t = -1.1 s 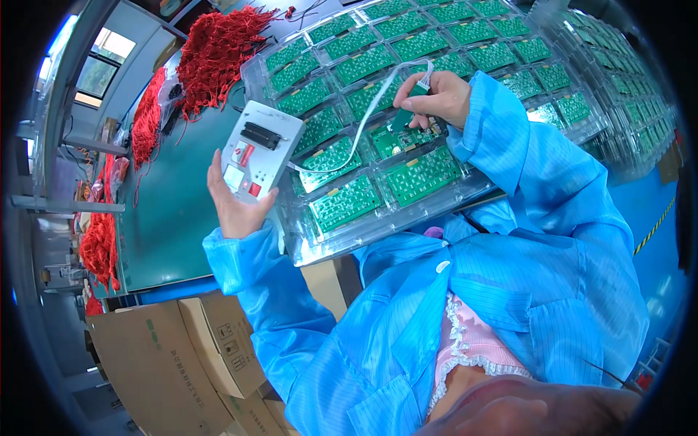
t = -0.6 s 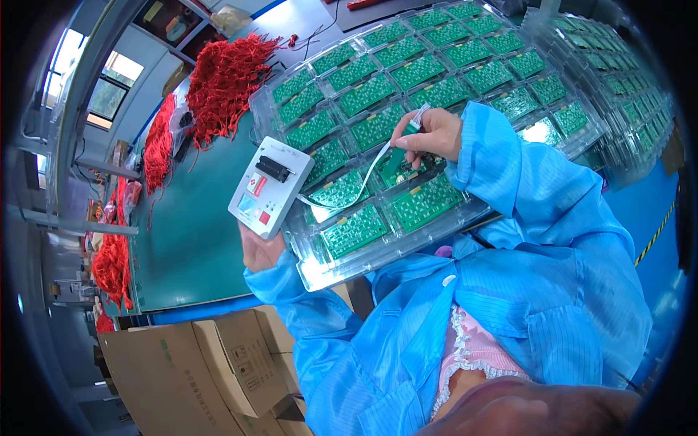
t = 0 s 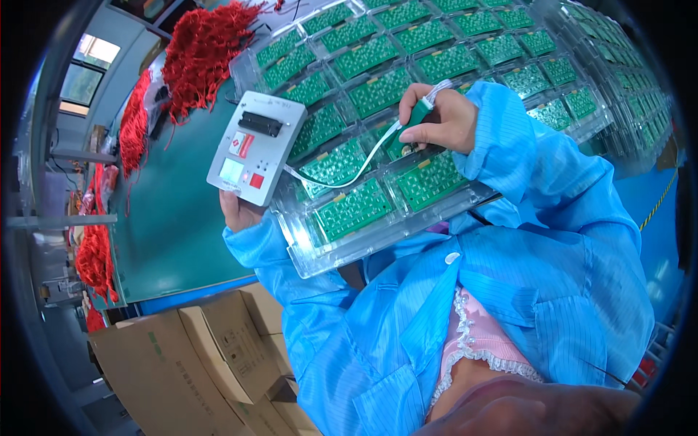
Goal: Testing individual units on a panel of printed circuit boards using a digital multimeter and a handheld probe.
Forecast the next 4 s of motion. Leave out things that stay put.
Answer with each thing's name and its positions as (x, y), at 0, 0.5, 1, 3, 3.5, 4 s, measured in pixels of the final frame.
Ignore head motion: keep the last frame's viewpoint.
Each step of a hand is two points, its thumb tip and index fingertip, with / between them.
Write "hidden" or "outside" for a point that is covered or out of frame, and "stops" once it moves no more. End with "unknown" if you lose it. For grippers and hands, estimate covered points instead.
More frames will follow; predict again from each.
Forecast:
green probe with white ribbon cable: (412, 122) (412, 132) (415, 136) hidden hidden (413, 137)
left hand: (226, 192)/(232, 163) (229, 195)/(236, 170) (231, 192)/(240, 172) (245, 190)/(238, 170) unknown

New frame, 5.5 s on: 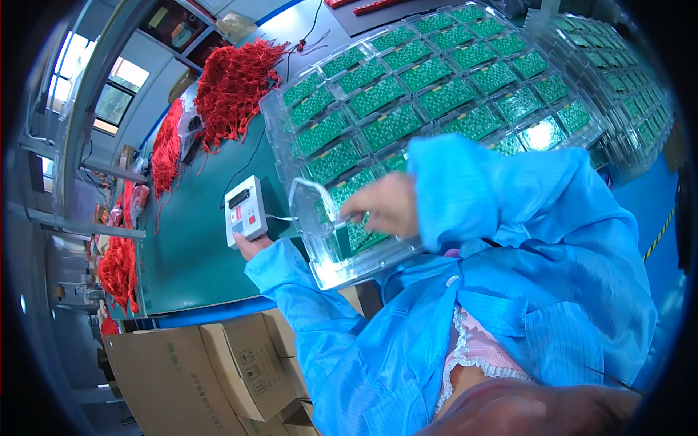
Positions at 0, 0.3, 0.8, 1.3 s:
green probe with white ribbon cable: (342, 238) (364, 228) stops
left hand: (235, 236)/(237, 226) (239, 230)/(244, 223) (256, 232)/(248, 231) (260, 238)/(251, 234)
right hand: (375, 222)/(351, 210) (433, 144)/(417, 129) (429, 155)/(416, 141) (428, 162)/(421, 157)

